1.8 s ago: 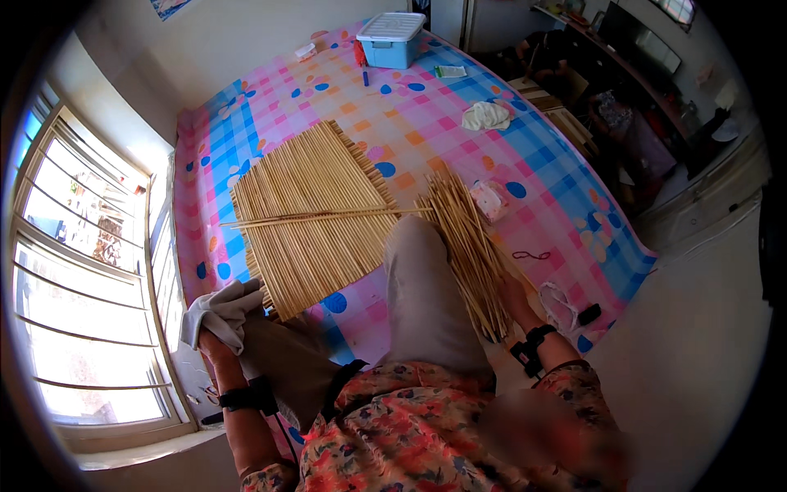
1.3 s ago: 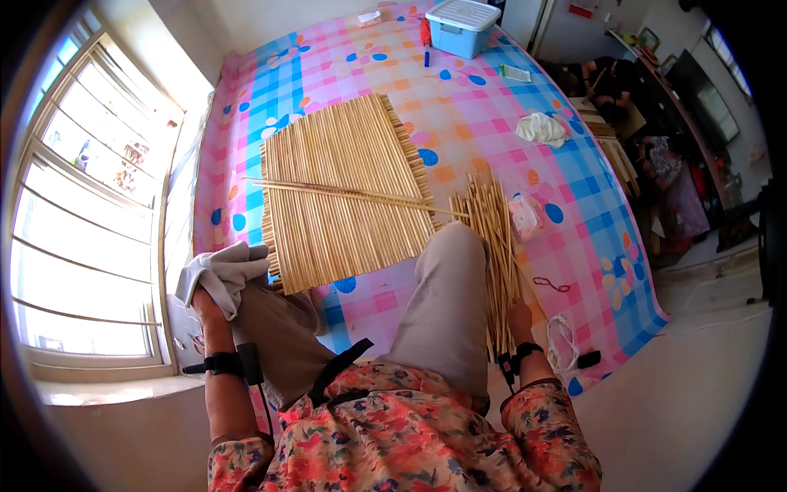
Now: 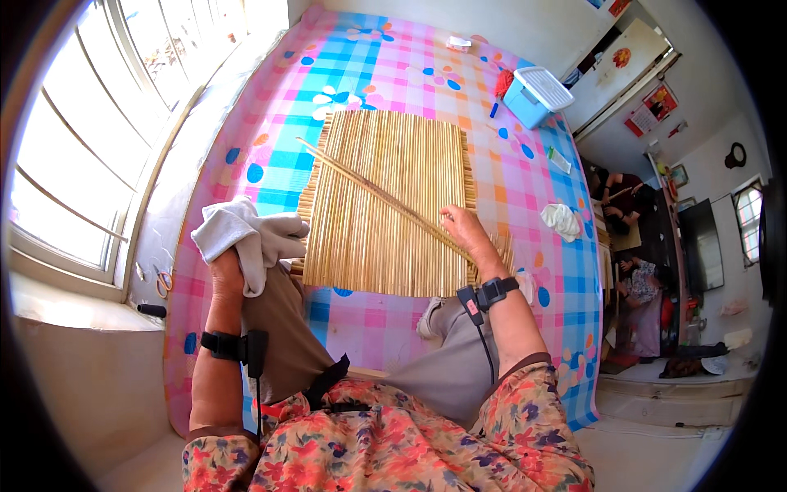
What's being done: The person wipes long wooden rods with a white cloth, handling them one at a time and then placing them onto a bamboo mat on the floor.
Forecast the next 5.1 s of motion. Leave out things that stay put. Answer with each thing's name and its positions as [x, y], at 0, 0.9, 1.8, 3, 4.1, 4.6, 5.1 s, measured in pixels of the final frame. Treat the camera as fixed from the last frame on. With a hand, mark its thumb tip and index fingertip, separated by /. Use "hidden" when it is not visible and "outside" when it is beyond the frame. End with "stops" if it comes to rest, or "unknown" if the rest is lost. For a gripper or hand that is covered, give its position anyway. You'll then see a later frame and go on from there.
white cloth: [248, 239] [246, 238] [329, 272] [194, 228] [272, 274] [249, 267] [300, 294]
pair of long wooden rods: [389, 200] [377, 204] [273, 203] [367, 283] [218, 229] [205, 239] [224, 218]
left hand: [216, 222]/[230, 210] [213, 225]/[227, 213] [299, 260]/[317, 252] [157, 215]/[174, 200] [234, 260]/[247, 243] [212, 258]/[226, 239] [270, 277]/[282, 263]
right hand: [445, 222]/[445, 212] [441, 251]/[441, 247] [328, 293]/[327, 290] [457, 399]/[454, 391] [318, 334]/[317, 331] [359, 324]/[342, 317] [319, 332]/[315, 327]

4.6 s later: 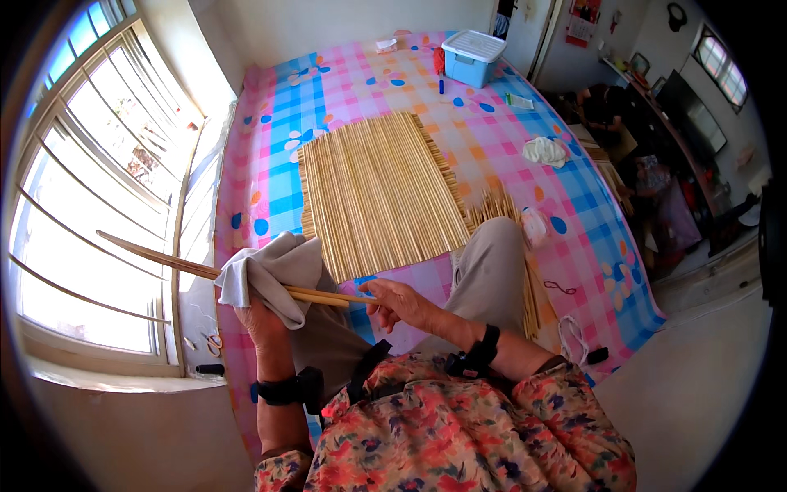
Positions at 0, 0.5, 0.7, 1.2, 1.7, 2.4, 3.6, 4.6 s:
white cloth: [271, 273] [319, 281] [327, 280] [259, 266] [341, 266] [266, 256] [305, 215] [303, 189]
pair of long wooden rods: [234, 278] [242, 255] [251, 245] [302, 296] [263, 230] [333, 293] [338, 243] [289, 185]
left hand: [239, 274]/[247, 258] [289, 275]/[297, 263] [303, 274]/[310, 260] [221, 259]/[233, 250] [303, 254]/[315, 245] [244, 241]/[254, 235] [280, 197]/[294, 192] [287, 177]/[294, 176]
right hand: [374, 286]/[362, 293] [343, 305]/[341, 306] [345, 295]/[342, 294] [428, 327]/[429, 335] [366, 291]/[364, 297] [460, 335]/[461, 343] [467, 312]/[462, 328] [363, 234]/[363, 218]

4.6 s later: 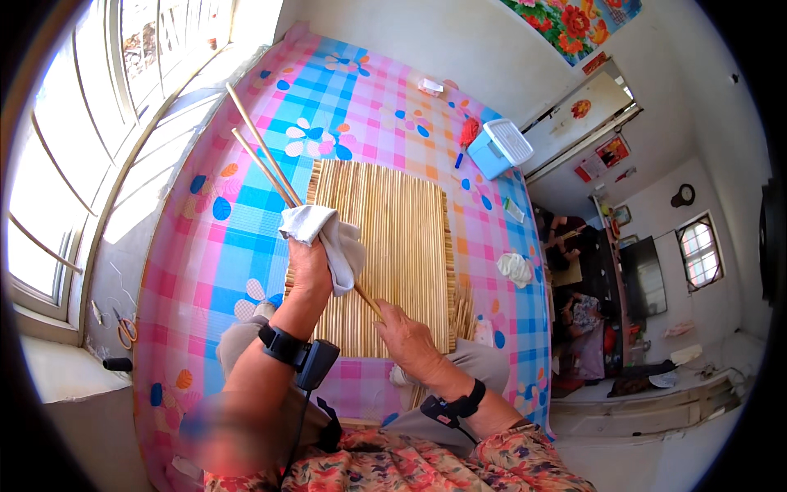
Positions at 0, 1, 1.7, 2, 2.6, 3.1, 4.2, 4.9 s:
white cloth: [327, 240] [336, 228] [362, 255] [371, 259] [312, 237] [324, 239] [318, 236] [320, 246]
pair of long wooden rods: [312, 224] [384, 318] [406, 284] [393, 292] [325, 265] [307, 216] [326, 261] [328, 268]
left hand: [316, 213]/[323, 215] [320, 197]/[333, 197] [345, 223]/[356, 221] [365, 231]/[369, 226] [288, 203]/[294, 201] [305, 207]/[310, 204] [299, 199]/[308, 198] [303, 211]/[314, 210]
right hand: [376, 327]/[382, 308] [462, 437]/[450, 439] [464, 414]/[451, 413] [447, 399]/[430, 399] [397, 372]/[389, 364] [346, 303]/[335, 309] [394, 353]/[392, 338] [397, 371]/[399, 368]

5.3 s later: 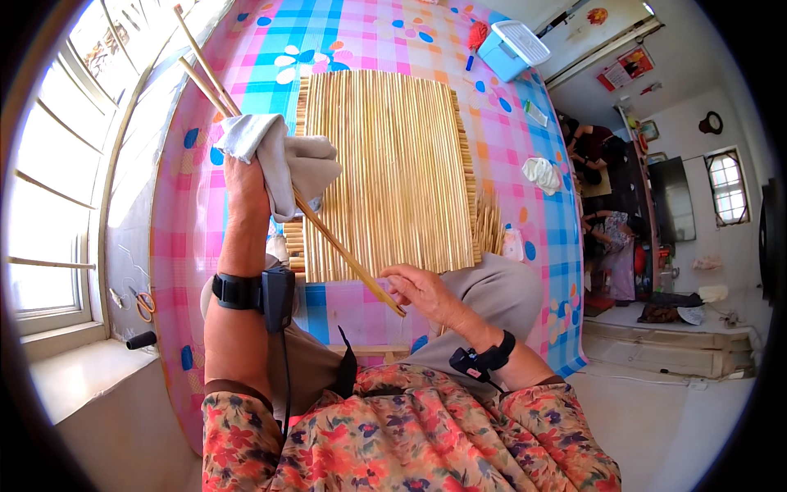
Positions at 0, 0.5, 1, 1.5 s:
white cloth: [280, 157] [320, 159] [329, 174] [343, 195]
pair of long wooden rods: [283, 182] [317, 164] [504, 145] [540, 233]
left hand: [252, 124]/[260, 120] [302, 130]/[312, 121] [340, 148]/[341, 151] [355, 190]/[351, 183]
right hand: [394, 278]/[385, 271] [374, 276]/[370, 264] [511, 259]/[500, 257] [537, 305]/[531, 308]

